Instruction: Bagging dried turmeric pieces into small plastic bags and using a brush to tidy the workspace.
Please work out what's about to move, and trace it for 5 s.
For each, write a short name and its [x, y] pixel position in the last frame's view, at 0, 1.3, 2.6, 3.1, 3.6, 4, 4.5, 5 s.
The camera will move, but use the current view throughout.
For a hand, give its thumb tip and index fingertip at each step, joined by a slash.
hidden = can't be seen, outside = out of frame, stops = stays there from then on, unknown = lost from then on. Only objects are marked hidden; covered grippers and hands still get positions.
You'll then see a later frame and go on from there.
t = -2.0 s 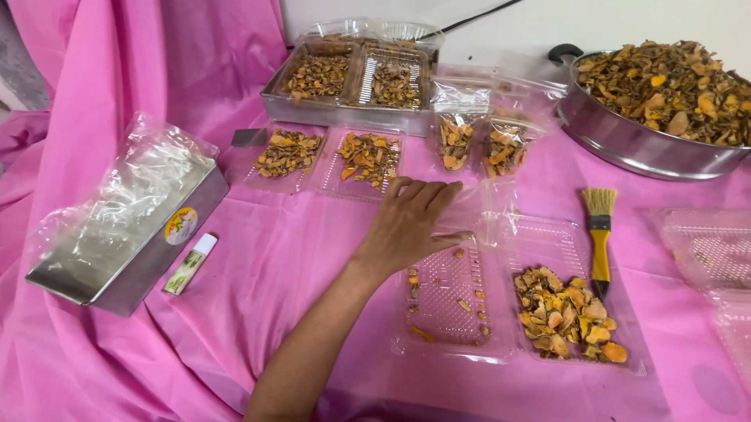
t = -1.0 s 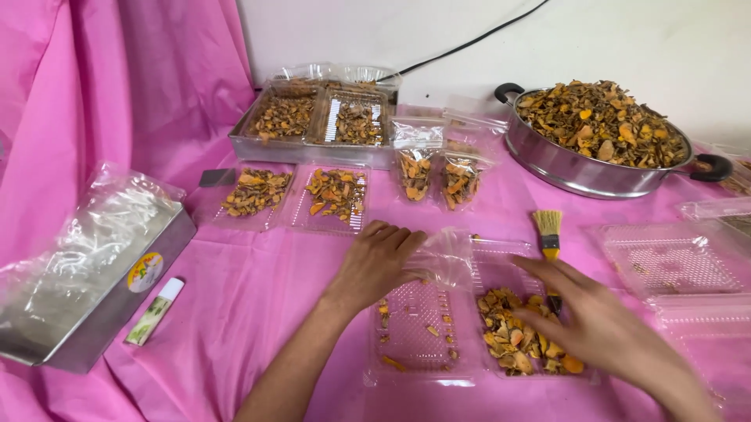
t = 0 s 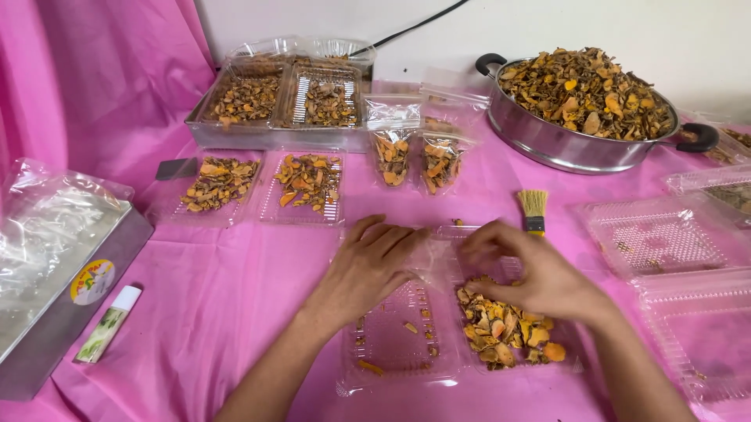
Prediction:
small clear zip bag: [427, 258] [433, 265] [442, 271] [438, 276] [435, 267] [434, 268] [438, 279] [436, 278]
handful of dried turmeric pieces: [490, 293] [477, 264] [462, 275] [453, 272] hidden hidden hidden hidden
left hand: [416, 278]/[427, 235] [426, 294]/[433, 236] [441, 310]/[437, 245] [445, 312]/[437, 247] [443, 308]/[439, 235] [439, 310]/[437, 242] [445, 320]/[443, 242] [443, 317]/[438, 240]
right hand: [471, 295]/[468, 258] [479, 277]/[467, 258] [467, 279]/[458, 253] [464, 286]/[469, 261] [465, 283]/[447, 269] [493, 289]/[450, 276] [461, 301]/[432, 283] [484, 300]/[434, 278]

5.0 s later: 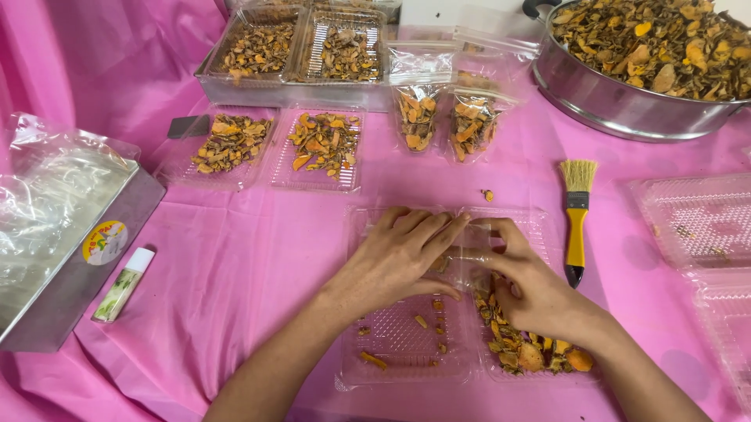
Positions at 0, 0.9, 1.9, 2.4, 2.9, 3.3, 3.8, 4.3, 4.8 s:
handful of dried turmeric pieces: hidden [495, 307] [493, 244] [476, 249] hidden hidden hidden hidden hidden
left hand: [461, 300]/[461, 216] [445, 291]/[449, 212] [458, 285]/[463, 211] [452, 286]/[460, 216] [453, 297]/[461, 223] stops
right hand: [509, 284]/[454, 258] [490, 345]/[466, 270] [484, 253]/[500, 228] [488, 271]/[481, 253] [493, 268]/[486, 254] [516, 282]/[473, 250] [514, 285]/[461, 253] [530, 273]/[491, 261] [540, 375]/[506, 266]

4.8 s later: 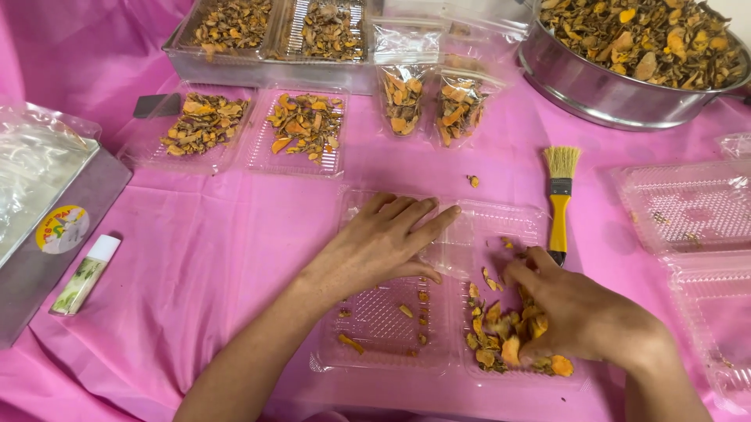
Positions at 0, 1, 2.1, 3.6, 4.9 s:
small clear zip bag: [446, 241] [445, 244] [452, 256] [448, 255] [447, 262]
handful of dried turmeric pieces: [516, 322] [485, 291] [494, 256] [472, 249] hidden
left hand: [435, 279]/[451, 209] [433, 276]/[448, 207] [446, 296]/[458, 229] [451, 293]/[461, 223] [451, 307]/[469, 220]
right hand: [523, 359]/[491, 252] [488, 304]/[469, 280] [492, 279]/[482, 237] [483, 249]/[503, 231] [500, 267]/[459, 253]

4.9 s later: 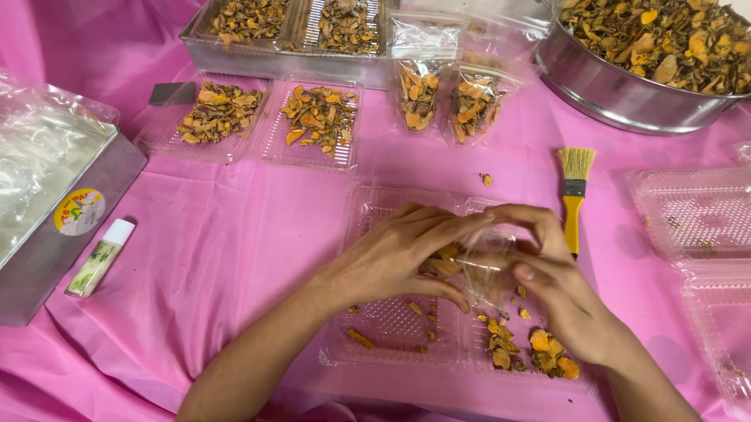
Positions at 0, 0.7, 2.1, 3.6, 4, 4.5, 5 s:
small clear zip bag: [462, 260] [468, 280] [460, 279] [481, 235] [522, 214] [510, 241] [473, 249]
left hand: [464, 306]/[487, 218] [466, 325]/[497, 237] [444, 298]/[467, 239] [452, 276]/[453, 208] [422, 201]/[426, 160] [421, 195]/[433, 169] [460, 309]/[473, 217]
right hand: [518, 267]/[475, 251] [467, 289]/[470, 270] [490, 309]/[451, 270] [526, 270]/[531, 239] [584, 232]/[581, 222] [572, 220]/[575, 214] [529, 262]/[533, 245]

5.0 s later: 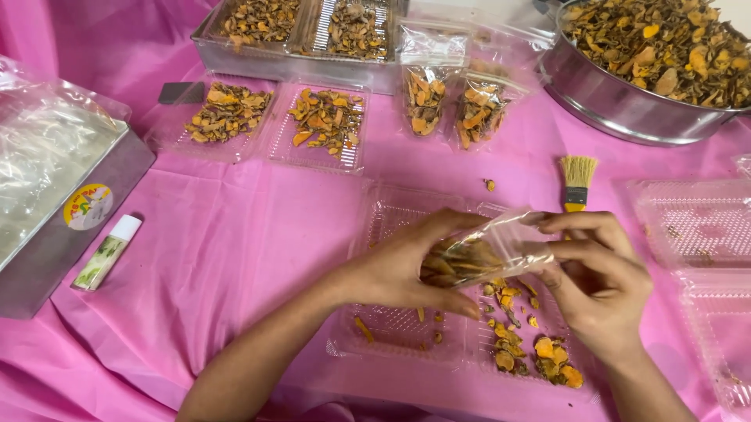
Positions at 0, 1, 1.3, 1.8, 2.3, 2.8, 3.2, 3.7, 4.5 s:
small clear zip bag: [481, 252] [457, 221] [452, 230] [470, 234] [464, 228] [453, 216] [451, 235] [440, 226] [428, 213]
left hand: [468, 311]/[482, 220] [457, 278]/[456, 178] [445, 264]/[456, 186] [454, 231]/[445, 177] [475, 284]/[457, 170] [452, 271]/[448, 181] [445, 282]/[458, 195] [450, 254]/[467, 193] [457, 265]/[446, 168]
right hand: [536, 265]/[540, 249] [485, 310]/[489, 232] [480, 314]/[478, 241] [474, 292]/[486, 255] [488, 304]/[496, 269] [488, 303]/[495, 233] [495, 291]/[501, 213] [502, 299]/[500, 209] [491, 329]/[471, 269]

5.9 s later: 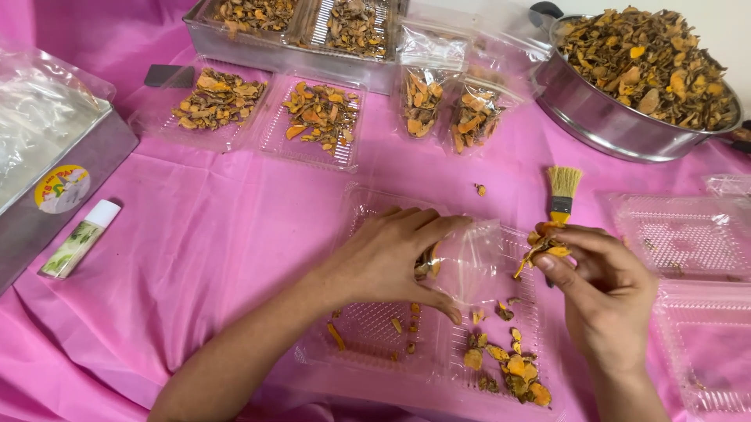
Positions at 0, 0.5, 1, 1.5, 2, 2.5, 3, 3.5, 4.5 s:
small clear zip bag: [455, 258] [455, 253] [445, 229] [422, 202] [424, 211] [413, 202] [447, 254] [455, 257] [442, 221]
handful of dried turmeric pieces: [542, 246] [505, 252] [463, 232] hidden hidden hidden hidden hidden hidden
handful of dried turmeric pieces: [519, 370] [519, 370] [519, 370] [519, 366] [507, 315] [481, 314] [524, 267] [495, 259] [466, 225]
left hand: [454, 322]/[468, 220] [455, 302]/[457, 222] [460, 270]/[455, 195] [447, 246]/[422, 159] [439, 256]/[428, 167] [429, 243]/[416, 159] [440, 303]/[451, 218] [446, 300]/[455, 223] [447, 267]/[444, 185]
right hand: [541, 269]/[557, 235] [498, 277]/[514, 248] [534, 271]/[535, 262] [522, 382]/[500, 315] [505, 338]/[491, 260] [492, 321]/[475, 309] [522, 290]/[531, 255] [501, 275]/[496, 256] [515, 305]/[499, 286]

